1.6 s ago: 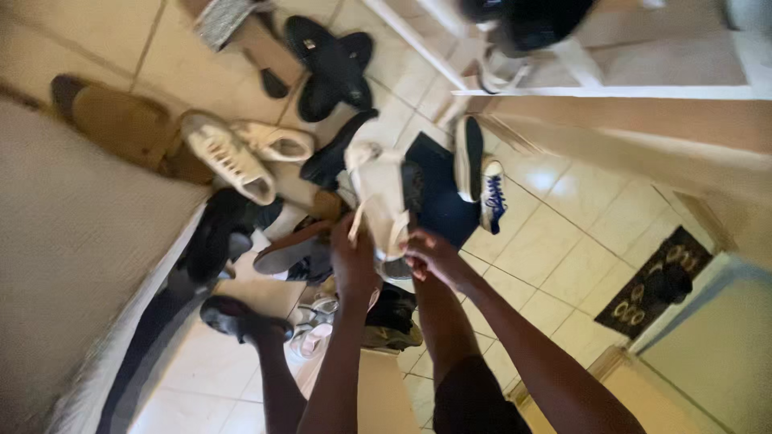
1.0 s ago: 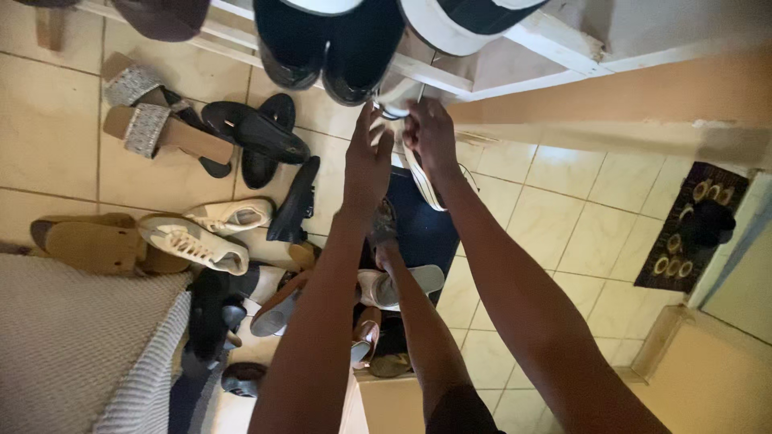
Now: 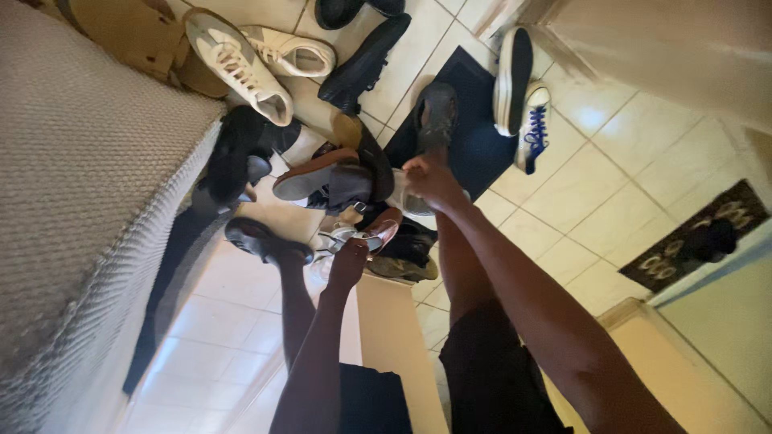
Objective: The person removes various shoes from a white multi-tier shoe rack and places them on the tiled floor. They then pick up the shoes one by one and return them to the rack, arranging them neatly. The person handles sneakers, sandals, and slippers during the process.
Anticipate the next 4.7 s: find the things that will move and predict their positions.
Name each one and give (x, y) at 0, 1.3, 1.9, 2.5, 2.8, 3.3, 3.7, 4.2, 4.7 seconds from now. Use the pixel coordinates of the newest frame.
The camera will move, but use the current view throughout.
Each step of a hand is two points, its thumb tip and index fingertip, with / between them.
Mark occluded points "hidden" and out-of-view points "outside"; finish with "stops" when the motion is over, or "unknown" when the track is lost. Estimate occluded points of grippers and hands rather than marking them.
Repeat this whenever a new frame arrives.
cream lace-up sneaker: (289, 53) (289, 53) (289, 53) (332, 135) (357, 138) outside outside stops
left hand: (366, 248)/(365, 246) (401, 193)/(403, 190) (287, 148)/(288, 149) (322, 191)/(317, 171) (356, 195)/(344, 173) (477, 4)/outside outside (373, 171)/(364, 162) (295, 217)/(291, 209)
right hand: (404, 184)/(406, 169) (391, 156)/(391, 157) (332, 85)/(327, 64) (332, 183)/(326, 154) (371, 191)/(364, 172) (477, 13)/outside outside (408, 167)/(406, 155) (337, 161)/(339, 155)

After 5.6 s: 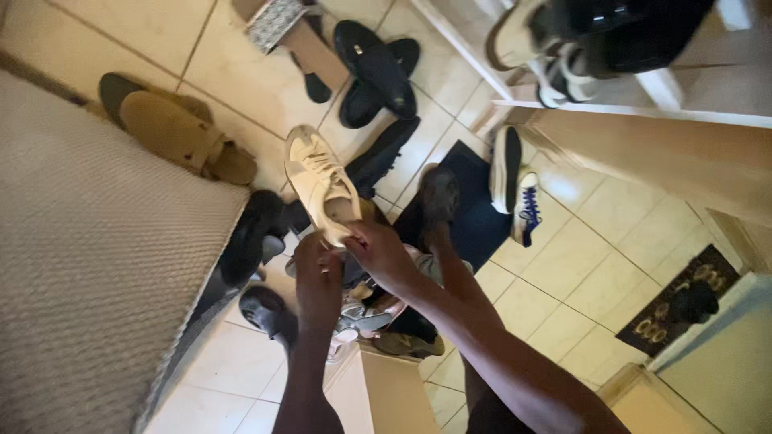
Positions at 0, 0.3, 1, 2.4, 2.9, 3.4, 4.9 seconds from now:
cream lace-up sneaker: (323, 184) (422, 77) hidden hidden hidden outside hidden
white low-heeled sandal with pink insole: (339, 342) (339, 342) (339, 342) (335, 344) (353, 345) (328, 236) (515, 89)
white low-heeled sandal with pink insole: (365, 319) (365, 319) (365, 319) (363, 317) (385, 332) (413, 250) (290, 172)
left hand: (335, 254)/(320, 229) (418, 183)/(410, 151) (424, 114)/(420, 97) (349, 344)/(342, 341) (296, 316)/(279, 312) (371, 305)/(346, 272) (505, 105)/(506, 79)
right hand: (346, 242)/(344, 230) (433, 174)/(434, 163) (456, 111)/(459, 100) (382, 323)/(377, 310) (384, 346)/(382, 328) (407, 290)/(411, 256) (516, 100)/(511, 102)

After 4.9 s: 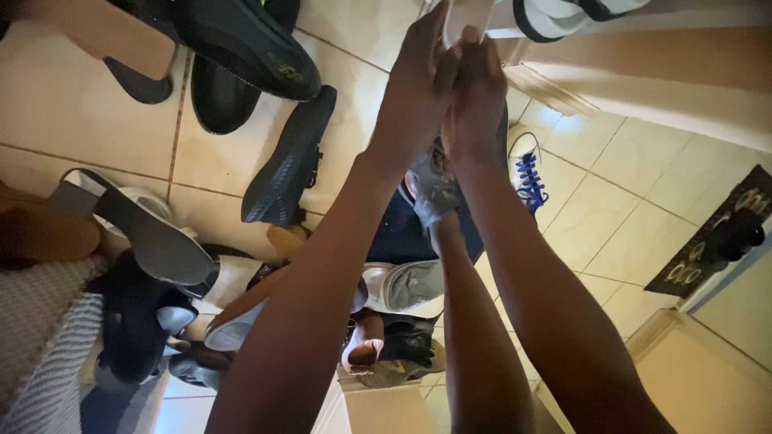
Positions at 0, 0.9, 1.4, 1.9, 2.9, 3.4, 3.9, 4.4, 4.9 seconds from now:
white low-heeled sandal with pink insole: (468, 18) (390, 40) hidden hidden hidden hidden hidden hidden (482, 39)
white low-heeled sandal with pink insole: (139, 227) (139, 227) (139, 227) (139, 227) (131, 245) (140, 236) (137, 379) (307, 225) (455, 124)
left hand: (450, 56)/(442, 3) (389, 110)/(368, 69) (411, 36)/(407, 19) (326, 272)/(329, 266) (142, 255)/(127, 253) (163, 256)/(152, 249) (134, 366)/(155, 332) (223, 211)/(255, 200) (421, 162)/(404, 128)
right hand: (470, 40)/(463, 45) (398, 78)/(385, 58) (427, 14)/(419, 20) (342, 246)/(346, 240) (254, 302)/(262, 296) (281, 283)/(285, 280) (278, 298)/(274, 243) (349, 264)/(354, 242) (436, 150)/(435, 133)

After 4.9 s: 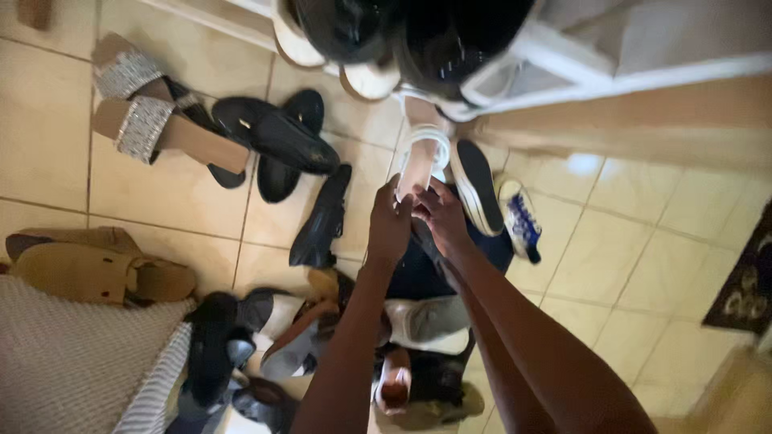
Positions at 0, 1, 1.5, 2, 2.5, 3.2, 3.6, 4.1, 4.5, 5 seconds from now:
white low-heeled sandal with pink insole: (421, 163) (432, 102) (415, 99) (397, 94) (378, 90) stops
dark brown buckled clog: (338, 343) (338, 343) (338, 343) (338, 343) (338, 343) (338, 343) (338, 343) (345, 336) (278, 354) (286, 347)
left hand: (406, 192)/(393, 172) (406, 160)/(395, 141) (359, 276)/(352, 262) outside outside outside (314, 430)/(314, 420) (348, 361)/(340, 360) (275, 396)/(277, 393) (246, 428)/(261, 410)
right hand: (419, 184)/(421, 174) (439, 93)/(429, 97) (392, 224)/(387, 218) outside outside outside (351, 386)/(357, 373) (394, 339)/(397, 327) (344, 405)/(350, 377) (340, 406)/(348, 394)

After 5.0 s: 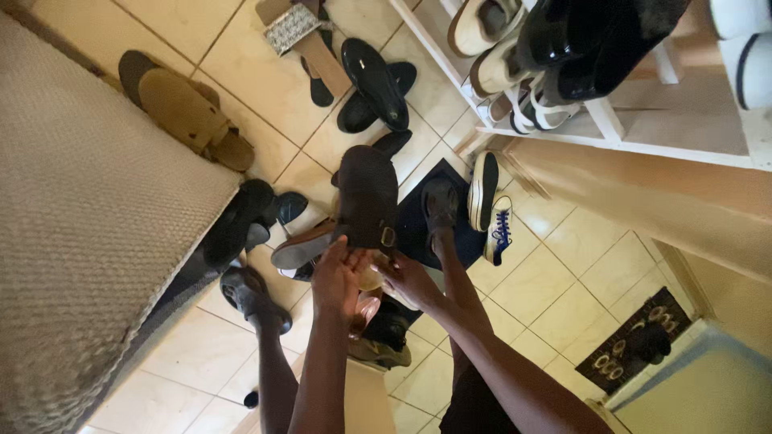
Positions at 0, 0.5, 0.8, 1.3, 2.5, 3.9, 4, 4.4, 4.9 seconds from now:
dark brown buckled clog: (367, 211) (504, 213) (605, 156) (613, 125) (607, 121) stops
dark brown buckled clog: (356, 228) (356, 228) (356, 228) (356, 228) (356, 228) (528, 218) (564, 211) (606, 153) (637, 123)
left hand: (336, 242)/(344, 238) (465, 263)/(461, 245) (582, 190)/(580, 162) (623, 114)/(623, 88) (339, 296)/(338, 292) (502, 288)/(489, 244) (533, 272)/(521, 234) (595, 166)/(589, 139) (653, 111)/(643, 100)
right hand: (377, 267)/(378, 267) (484, 271)/(470, 270) (567, 204)/(548, 206) (617, 134)/(593, 140) (388, 266)/(386, 267) (542, 281)/(526, 290) (568, 288)/(562, 282) (596, 221)/(566, 223) (641, 148)/(611, 142)

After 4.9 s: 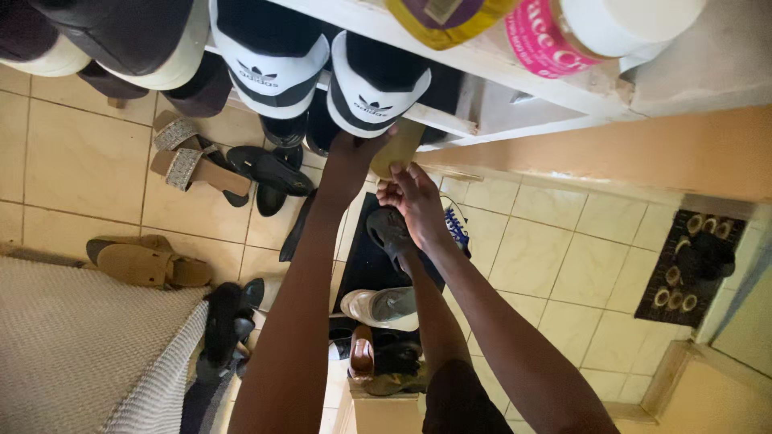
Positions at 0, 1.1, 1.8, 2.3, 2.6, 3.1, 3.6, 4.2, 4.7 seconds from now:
dark brown buckled clog: (393, 145) hidden hidden hidden hidden hidden hidden hidden (420, 121)
bunch of shoes with tan flat and olive sneakers: (384, 360) (384, 360) (384, 360) (374, 360) (366, 357) (263, 304) (216, 301) stops
black sneaker with white toe cap: (312, 333) (312, 333) (312, 333) (312, 333) (312, 333) (312, 333) (312, 333) (277, 321) (205, 344)
gray and white sneakers: (380, 307) (380, 307) (380, 307) (380, 307) (380, 307) (349, 252) (348, 263) stops
left hand: (386, 136)/(385, 126) (326, 366)/(318, 363) (331, 385)/(330, 381) (360, 368)/(355, 361) (364, 372)/(361, 357) (275, 327)/(261, 317) (299, 335)/(291, 335) (257, 356)/(261, 352) (227, 353)/(201, 343)
right hand: (398, 167)/(386, 167) (354, 306)/(357, 307) (354, 333)/(358, 335) (403, 356)/(411, 356) (364, 322)/(371, 321) (316, 272)/(321, 268) (315, 305)/(320, 303) (273, 325)/(278, 323) (280, 332)/(285, 322)

